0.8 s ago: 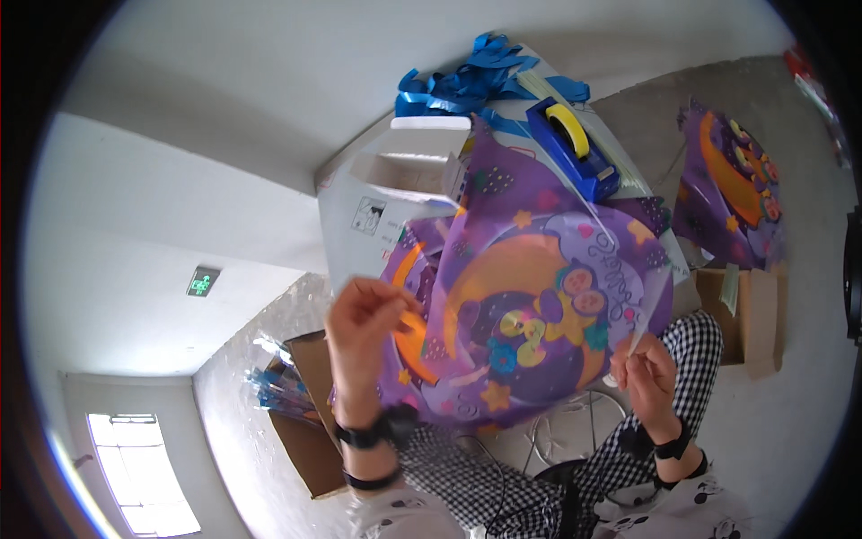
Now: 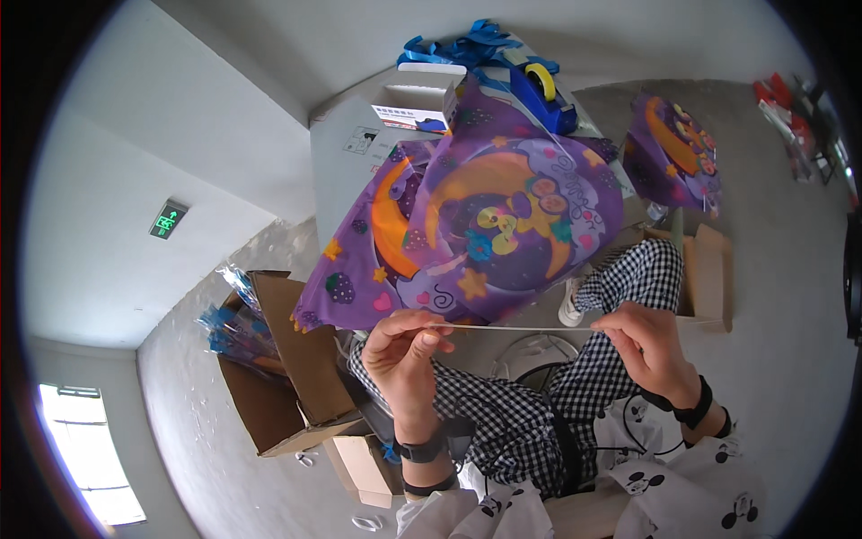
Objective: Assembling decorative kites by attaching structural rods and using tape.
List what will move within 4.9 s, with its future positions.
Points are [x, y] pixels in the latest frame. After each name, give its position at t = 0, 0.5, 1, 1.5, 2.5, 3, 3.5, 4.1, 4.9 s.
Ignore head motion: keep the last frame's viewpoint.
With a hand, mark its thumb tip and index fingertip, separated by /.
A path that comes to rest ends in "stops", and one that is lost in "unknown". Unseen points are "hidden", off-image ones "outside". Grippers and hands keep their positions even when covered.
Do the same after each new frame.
thin white kite rod: [515, 327] [527, 327] [484, 301] [480, 265] [489, 229] stops
left hand: [430, 331]/[425, 316] [441, 326]/[432, 306] [502, 303]/[501, 299] [511, 260]/[509, 257] [465, 266]/[458, 242] stops
right hand: [609, 329]/[602, 326] [613, 331]/[608, 326] [530, 306]/[534, 294] [534, 250]/[536, 246] [514, 219]/[515, 217] [512, 219]/[513, 218] [510, 223]/[512, 217] [508, 225]/[508, 219] [500, 228]/[500, 222]

